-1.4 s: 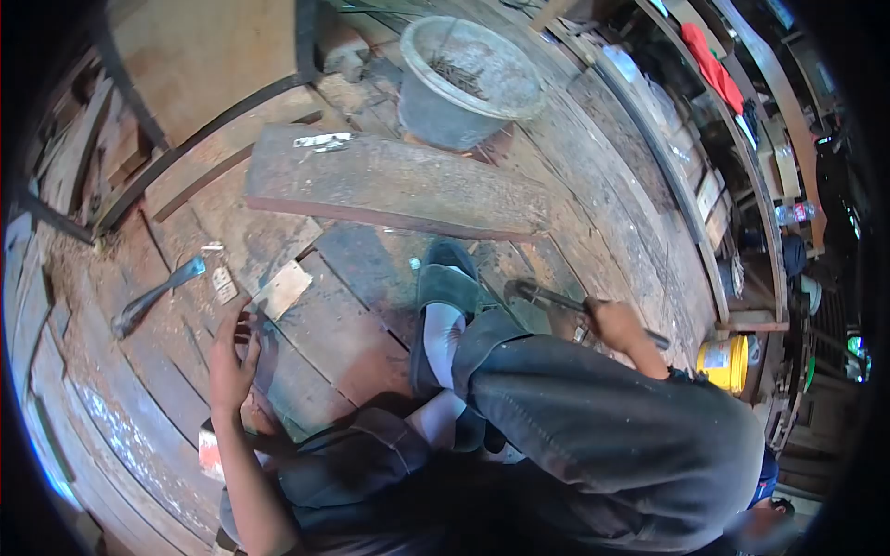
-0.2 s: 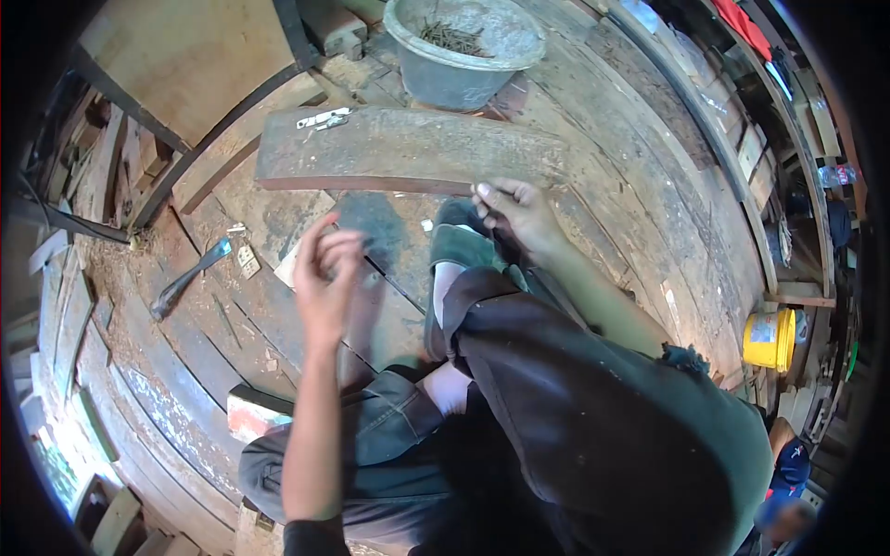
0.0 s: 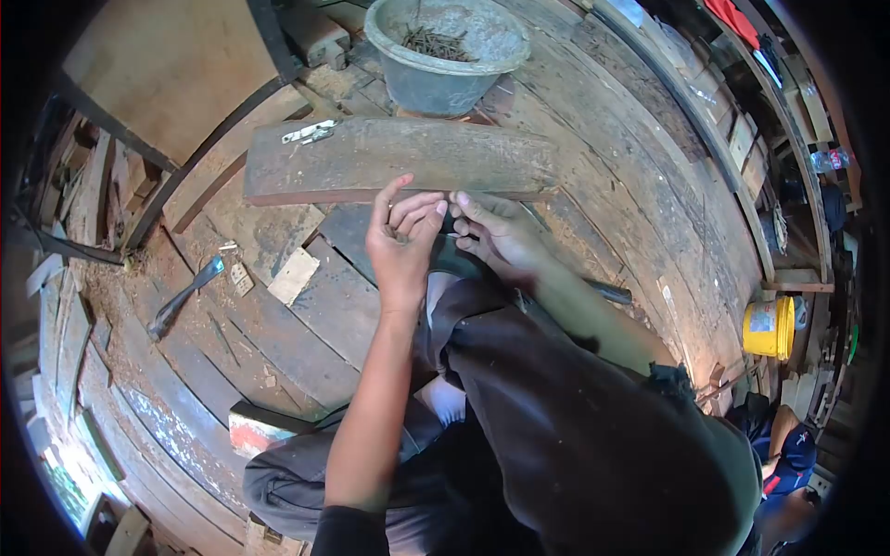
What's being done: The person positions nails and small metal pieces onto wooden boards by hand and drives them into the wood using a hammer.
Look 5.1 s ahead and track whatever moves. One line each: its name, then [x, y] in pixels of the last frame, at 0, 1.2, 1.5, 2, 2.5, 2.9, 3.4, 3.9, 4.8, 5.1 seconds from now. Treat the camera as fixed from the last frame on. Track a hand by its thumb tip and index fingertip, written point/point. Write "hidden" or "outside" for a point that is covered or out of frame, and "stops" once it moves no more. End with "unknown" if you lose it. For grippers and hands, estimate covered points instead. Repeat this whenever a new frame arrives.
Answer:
claw hammer with dark handle: [601, 291] [567, 279] [546, 227] [447, 186] [451, 176] [452, 178] [453, 174] [445, 181] [451, 166] [451, 170]
small thin nail: [449, 200] [392, 165] [393, 166] [395, 170] [395, 169] [395, 169] [397, 168] stops
left hand: [442, 210]/[409, 176] [385, 171]/[374, 139] [384, 169]/[371, 136] [388, 167]/[374, 135] [388, 165]/[369, 136] [388, 168]/[370, 136] [389, 168]/[374, 138] [390, 165]/[371, 134] stops
right hand: [463, 197]/[448, 200] [574, 288]/[576, 272] [549, 248]/[555, 257] [458, 204]/[470, 202] [463, 195]/[473, 191] [466, 195]/[477, 193] [467, 192]/[479, 192] [460, 196]/[470, 192] [466, 185]/[478, 186] [466, 189]/[479, 188]

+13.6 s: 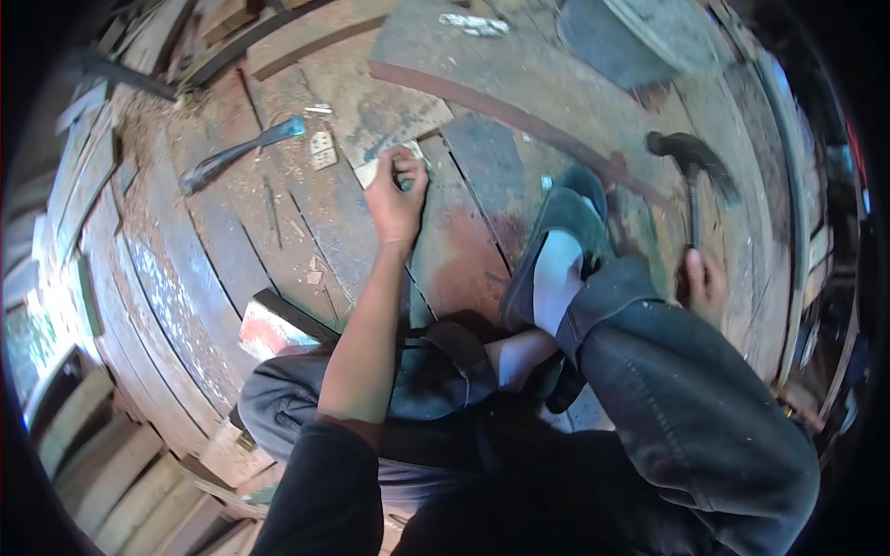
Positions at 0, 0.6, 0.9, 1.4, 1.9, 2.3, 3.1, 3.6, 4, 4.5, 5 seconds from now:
claw hammer with dark handle: [693, 229] [627, 122] [488, 214] [483, 217] [474, 220] [477, 221] [491, 210] [472, 224] [471, 227] [481, 221] [479, 216]
right hand: [710, 245]/[699, 255] [638, 162]/[635, 187] [487, 240]/[496, 243] [480, 245]/[489, 247] [478, 247]/[488, 249] [479, 250]/[488, 248] [482, 247]/[490, 249] [474, 249]/[484, 249] [472, 253]/[483, 249] [482, 245]/[491, 251] [472, 250]/[482, 249]

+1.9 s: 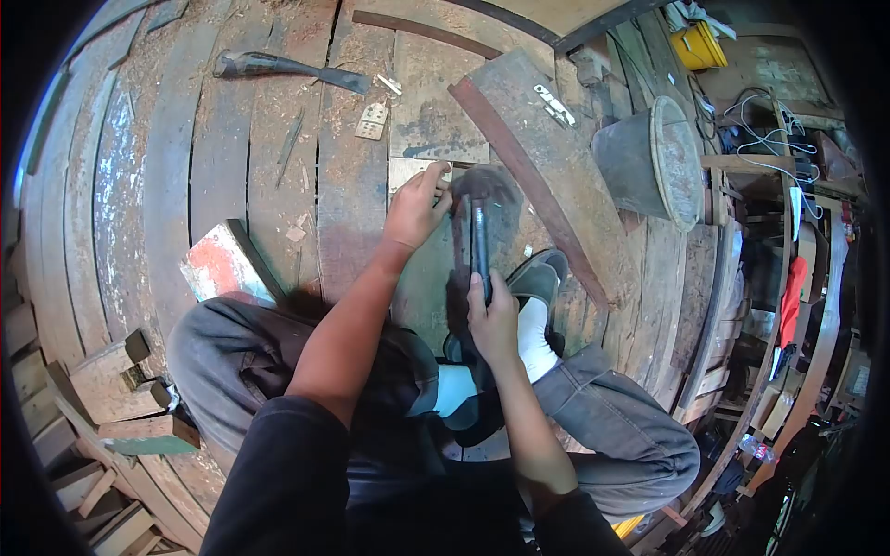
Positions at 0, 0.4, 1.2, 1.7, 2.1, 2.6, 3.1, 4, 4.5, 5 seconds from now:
claw hammer with dark handle: [480, 256] [481, 257] [500, 255] [479, 258] [477, 260] [483, 259] stops

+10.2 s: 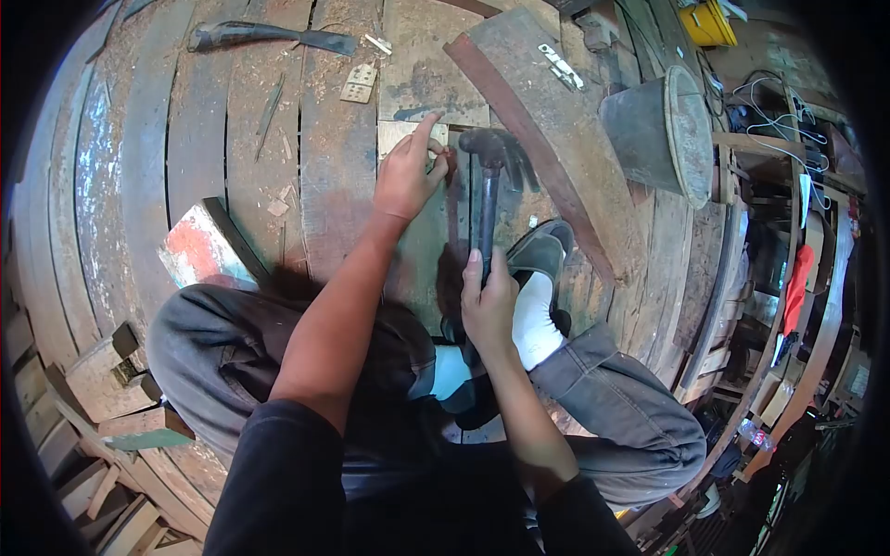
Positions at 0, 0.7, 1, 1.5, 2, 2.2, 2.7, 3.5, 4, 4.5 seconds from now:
claw hammer with dark handle: [487, 228] [478, 228] [479, 228] [482, 231] [479, 231] [476, 229] [494, 229] [477, 229] [662, 172] [564, 211]
left hand: [440, 160]/[436, 114] [440, 159]/[437, 113] [440, 158]/[436, 115] [441, 160]/[436, 116] [440, 163]/[436, 113] [440, 160]/[438, 111] [443, 160]/[440, 110] [441, 164]/[444, 110] [444, 157]/[449, 102] [301, 19]/outside
right hand: [471, 252]/[474, 260] [464, 251]/[472, 252] [472, 250]/[478, 252] [468, 252]/[473, 257] [468, 253]/[476, 253] [469, 248]/[476, 250] [481, 248]/[477, 265] [468, 252]/[472, 257] [647, 170]/[614, 195] [551, 231]/[559, 207]

